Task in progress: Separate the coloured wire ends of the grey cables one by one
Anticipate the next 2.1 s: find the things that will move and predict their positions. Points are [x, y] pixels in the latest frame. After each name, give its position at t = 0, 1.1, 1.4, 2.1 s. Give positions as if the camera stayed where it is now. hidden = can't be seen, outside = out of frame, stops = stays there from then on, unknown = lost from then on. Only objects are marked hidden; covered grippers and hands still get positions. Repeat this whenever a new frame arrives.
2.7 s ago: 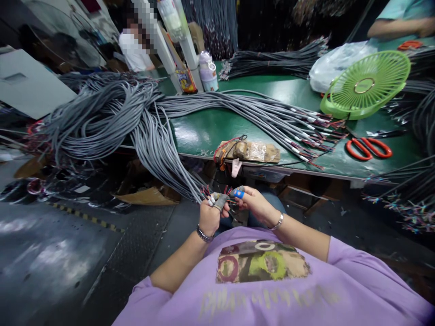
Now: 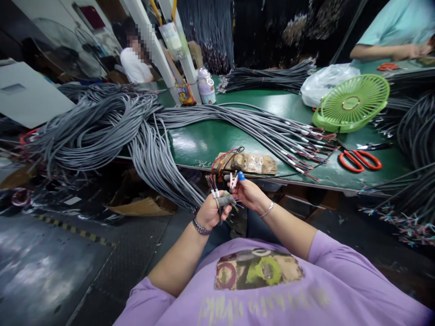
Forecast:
bundle of grey cables with coloured wire ends: [216, 195] [214, 200] [216, 199] [211, 205]

